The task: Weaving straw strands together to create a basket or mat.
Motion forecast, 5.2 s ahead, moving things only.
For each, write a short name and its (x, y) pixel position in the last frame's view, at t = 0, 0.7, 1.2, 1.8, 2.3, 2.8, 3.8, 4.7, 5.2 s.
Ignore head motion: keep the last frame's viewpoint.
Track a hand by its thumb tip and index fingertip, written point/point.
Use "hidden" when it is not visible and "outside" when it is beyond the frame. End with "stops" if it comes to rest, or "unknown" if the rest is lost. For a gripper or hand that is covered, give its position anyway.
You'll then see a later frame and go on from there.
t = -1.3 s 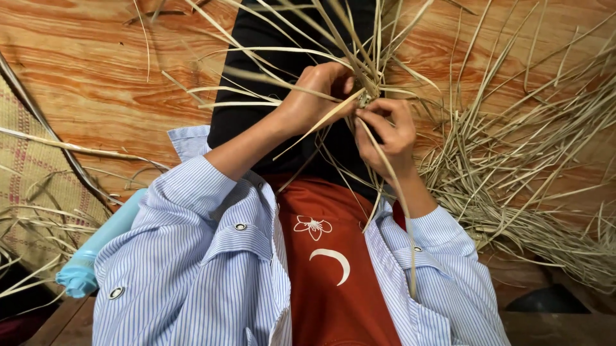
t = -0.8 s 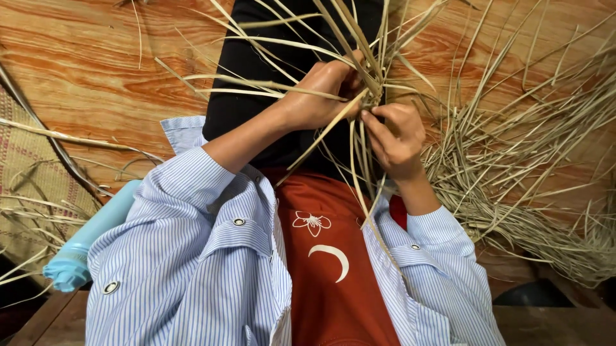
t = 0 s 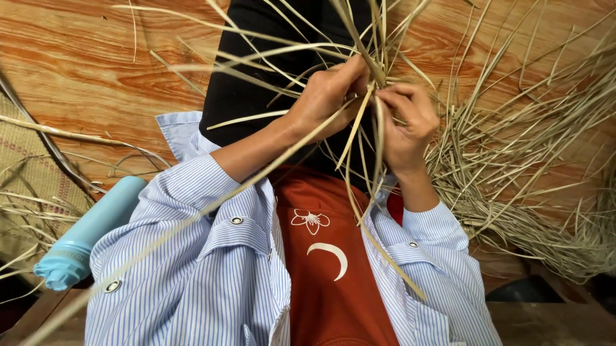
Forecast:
partly woven straw piece: (373, 85) (375, 81) (375, 88) (372, 87) (376, 87) (371, 97) (381, 86) (379, 86) (375, 88)
left hand: (364, 101)/(361, 86) (368, 100)/(367, 83) (363, 97)/(364, 67) (359, 95)/(362, 65) (370, 105)/(374, 80) (356, 114)/(371, 84) (358, 91)/(380, 16) (369, 87)/(366, 81) (368, 96)/(358, 90)
right hand: (374, 96)/(376, 91) (374, 97)/(378, 82) (368, 106)/(369, 100) (370, 119)/(371, 111) (378, 100)/(382, 92) (388, 89)/(397, 77) (380, 90)/(396, 81) (375, 89)/(384, 88) (372, 90)/(383, 87)

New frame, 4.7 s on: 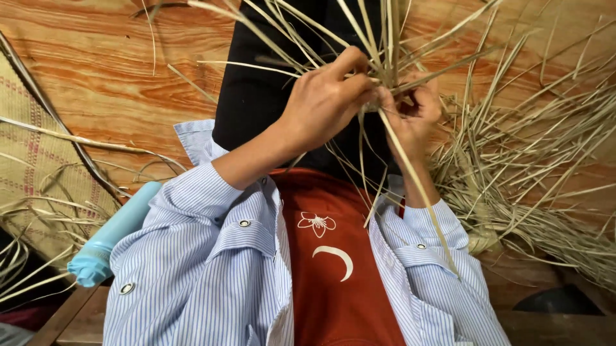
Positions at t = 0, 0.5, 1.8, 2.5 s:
partly woven straw piece: (380, 88) (377, 91) (379, 80) (383, 69)
left hand: (370, 90)/(366, 84) (370, 98)/(360, 93) (367, 96)/(371, 87) (381, 81)/(379, 61)
right hand: (377, 91)/(387, 90) (374, 92)/(385, 89) (391, 113)/(404, 100) (384, 66)/(392, 59)

